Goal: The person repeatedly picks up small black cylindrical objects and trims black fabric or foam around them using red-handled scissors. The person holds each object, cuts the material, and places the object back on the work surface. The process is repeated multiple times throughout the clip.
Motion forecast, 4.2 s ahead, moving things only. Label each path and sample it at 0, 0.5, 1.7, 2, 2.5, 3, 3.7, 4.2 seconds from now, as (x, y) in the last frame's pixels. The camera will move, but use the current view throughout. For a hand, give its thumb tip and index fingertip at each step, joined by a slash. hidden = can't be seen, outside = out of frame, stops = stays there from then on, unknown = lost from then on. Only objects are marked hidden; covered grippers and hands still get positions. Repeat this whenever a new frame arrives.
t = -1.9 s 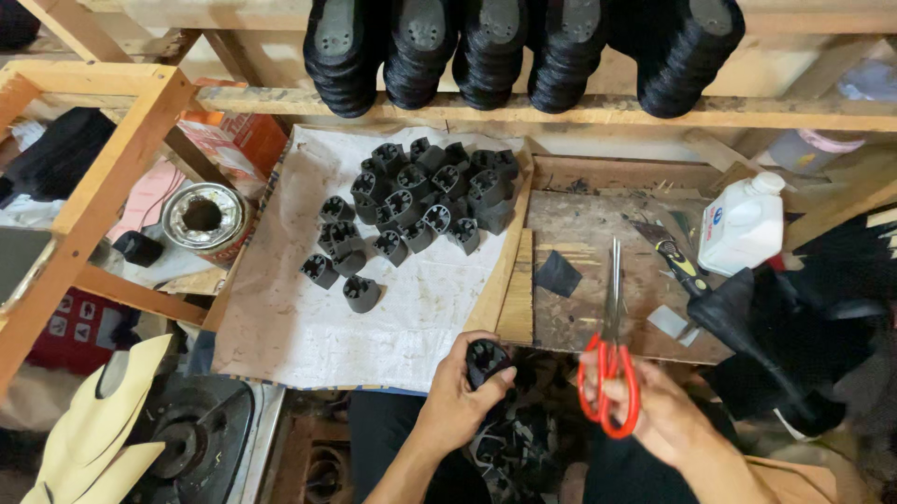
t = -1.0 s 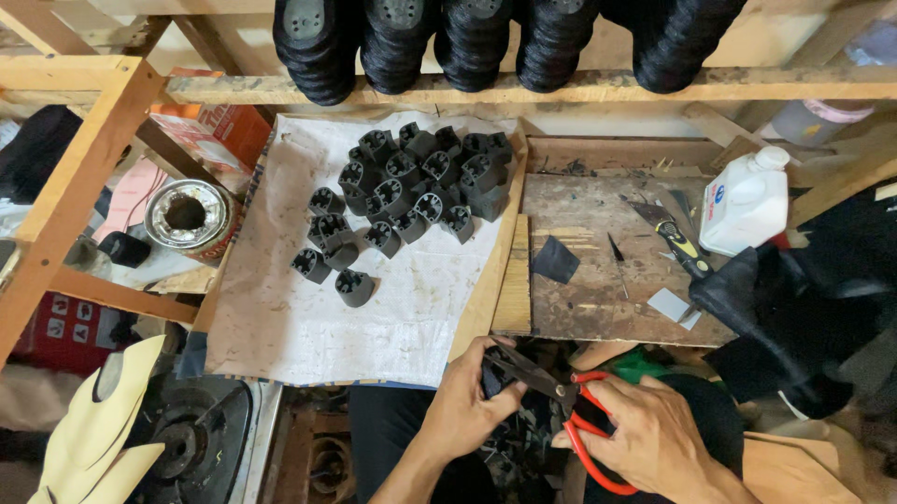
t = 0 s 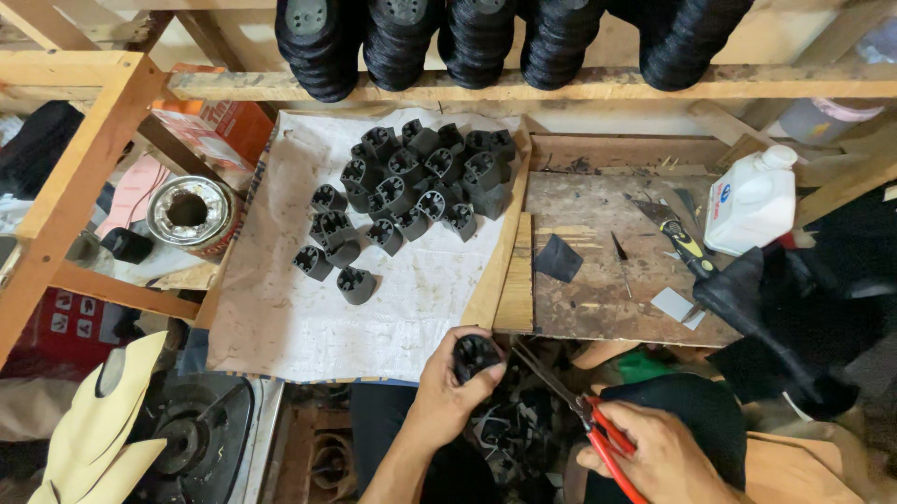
red-handled scissors: (584, 409) (572, 408) (572, 405) (580, 402) (574, 402) (570, 403) (564, 403) (579, 378)
black fabric-covered heel block: (475, 358) (495, 378) (496, 371) (492, 367) (498, 371) (504, 377) (507, 383) (504, 371)
left hand: (501, 371)/(489, 342) (519, 394)/(508, 360) (524, 386)/(495, 345) (520, 383)/(485, 343) (523, 384)/(489, 346) (521, 394)/(495, 351) (523, 400)/(499, 357) (524, 394)/(497, 347)
right hand: (579, 455)/(594, 430) (576, 453)/(588, 391) (573, 449)/(587, 403) (571, 448)/(593, 393) (570, 447)/(588, 396) (564, 445)/(584, 391) (561, 448)/(575, 394) (568, 410)/(589, 382)

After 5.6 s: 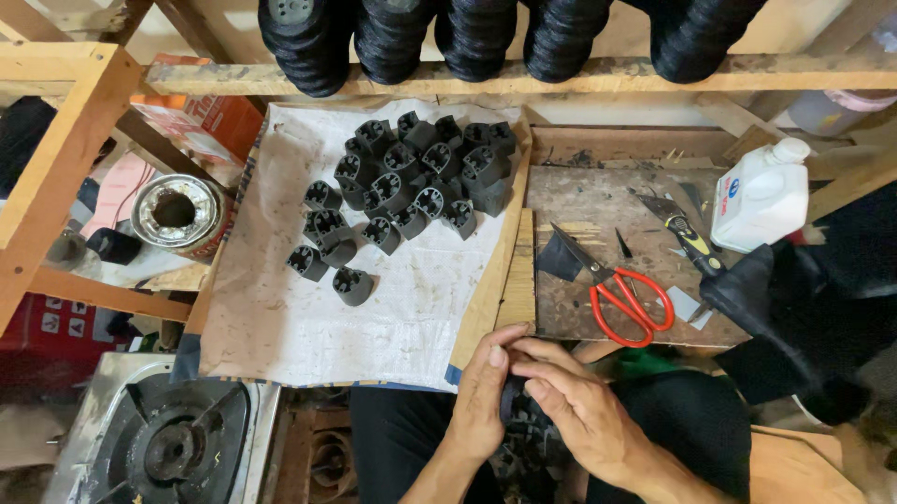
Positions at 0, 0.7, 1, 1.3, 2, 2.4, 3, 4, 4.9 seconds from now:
red-handled scissors: (603, 276) (603, 276) (603, 276) (603, 276) (603, 276) (603, 276) (605, 275) (573, 380) (586, 383)
black fabric-covered heel block: (516, 392) (545, 402) (540, 400) (546, 376) (550, 406) (525, 388) (475, 362) (498, 354) (505, 351)
left hand: (495, 353)/(523, 332) (526, 388)/(545, 355) (528, 390)/(541, 347) (551, 411)/(535, 335) (566, 442)/(547, 367) (539, 428)/(532, 359) (437, 348)/(480, 321) (463, 322)/(503, 328) (522, 375)/(505, 319)
right hand: (532, 387)/(512, 371) (532, 432)/(531, 367) (525, 425)/(530, 363) (559, 372)/(534, 361) (555, 394)/(541, 394) (566, 385)/(540, 378) (620, 311)/(626, 297) (572, 427)/(586, 368) (575, 431)/(589, 384)

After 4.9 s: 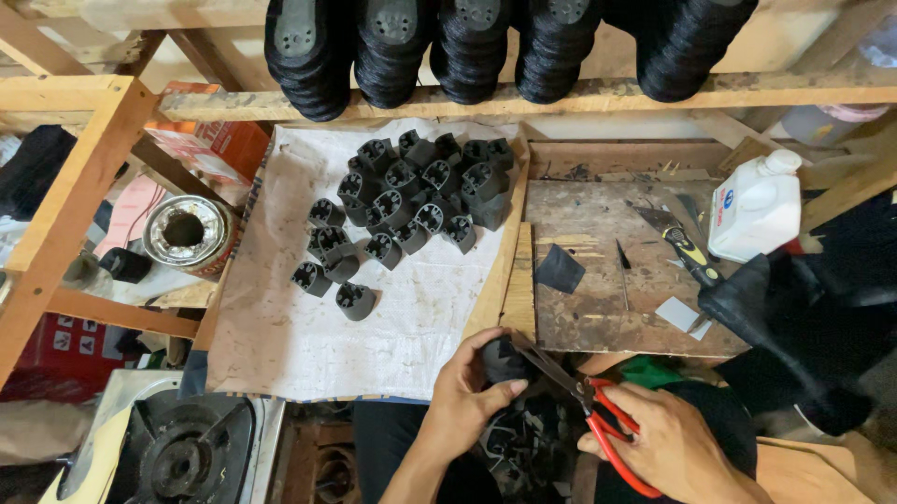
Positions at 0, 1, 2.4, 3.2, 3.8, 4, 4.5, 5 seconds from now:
red-handled scissors: (586, 393) (592, 392) (615, 293) stops
black fabric-covered heel block: (506, 363) (510, 370) (539, 403) (563, 412) (551, 414) (559, 407) (543, 407) (550, 424)
left hand: (523, 386)/(506, 331) (521, 402)/(508, 344) (512, 361)/(545, 344) (539, 397)/(560, 366) (568, 417)/(563, 370) (551, 412)/(551, 365) (564, 443)/(546, 367) (573, 460)/(552, 385)
right hand: (578, 443)/(591, 395) (588, 433)/(603, 398) (563, 393)/(536, 377) (549, 435)/(555, 375) (552, 430)/(561, 373) (552, 429)/(567, 372) (575, 395)/(548, 394) (565, 415)/(561, 416)

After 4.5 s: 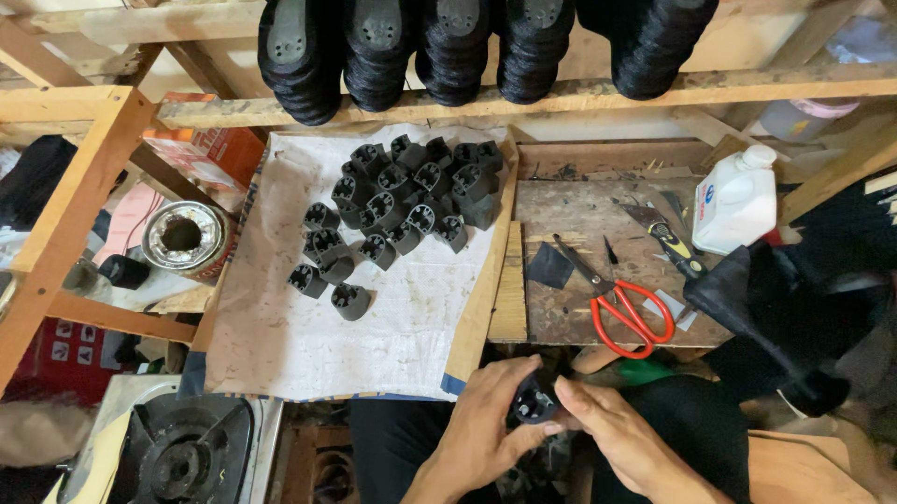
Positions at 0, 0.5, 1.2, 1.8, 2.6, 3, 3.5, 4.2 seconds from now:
black fabric-covered heel block: (535, 399) (543, 415) (539, 397) (544, 396) (543, 399) (550, 400) (782, 494) hidden
left hand: (555, 431)/(537, 359) (564, 448)/(543, 376) (523, 393)/(545, 370) (553, 415)/(537, 360) (567, 432)/(544, 370) (543, 427)/(532, 356) (466, 305)/(470, 300) (467, 305)/(472, 300)
right hand: (567, 387)/(541, 388) (558, 408)/(554, 409) (559, 412)/(550, 393) (567, 398)/(553, 385) (571, 390)/(543, 396) (572, 401)/(553, 398) (800, 466)/(789, 470) (787, 402)/(776, 401)

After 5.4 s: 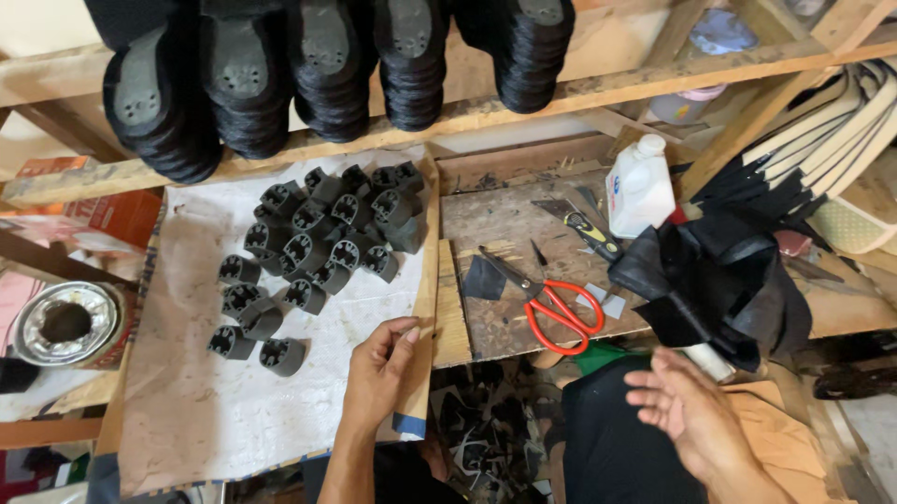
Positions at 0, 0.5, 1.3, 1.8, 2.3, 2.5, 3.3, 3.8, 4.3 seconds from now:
dark grey plastic heel block: (282, 356) (282, 356) (282, 356) (282, 356) (282, 356) (282, 356) (340, 369) (451, 419) (472, 424)
black fabric strip: hidden (661, 307) (596, 355) (471, 454) (497, 424) (494, 405) (520, 426) (534, 451) (538, 460)
left hand: (414, 336)/(419, 326) (426, 346)/(428, 331) (431, 431)/(446, 416) (394, 430)/(390, 391) (460, 424)/(471, 390) (470, 414)/(471, 400) (348, 383)/(325, 346) (455, 422)/(442, 378) (469, 427)/(465, 390)
right hand: (667, 363)/(653, 350) (656, 346)/(650, 365) (540, 425)/(532, 377) (571, 455)/(560, 404) (510, 429)/(492, 418) (515, 421)/(503, 412) (531, 419)/(527, 411) (525, 432)/(524, 430) (519, 436)/(522, 433)

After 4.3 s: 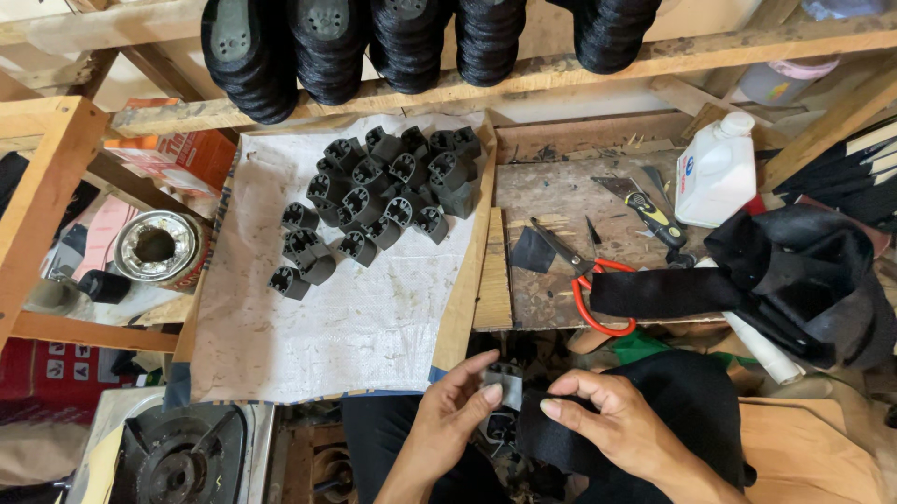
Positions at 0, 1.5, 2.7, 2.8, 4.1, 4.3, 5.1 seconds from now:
dark grey plastic heel block: (502, 389) (520, 392) (522, 396) (523, 395) (529, 419) (529, 414) (529, 430)
black fabric strip: (563, 434) (566, 432) (561, 440) (561, 440) (566, 449) (561, 443) (561, 463)
left hand: (499, 393)/(498, 358) (532, 410)/(514, 359) (537, 410)/(517, 374) (537, 409)/(518, 374) (517, 422)/(530, 395) (525, 434)/(527, 385) (518, 469)/(525, 418)
right hand: (547, 408)/(550, 407) (554, 406)/(560, 405) (552, 412)/(555, 410) (553, 410)/(556, 408) (559, 419)/(564, 420) (557, 420)/(565, 416) (576, 435)/(578, 427)

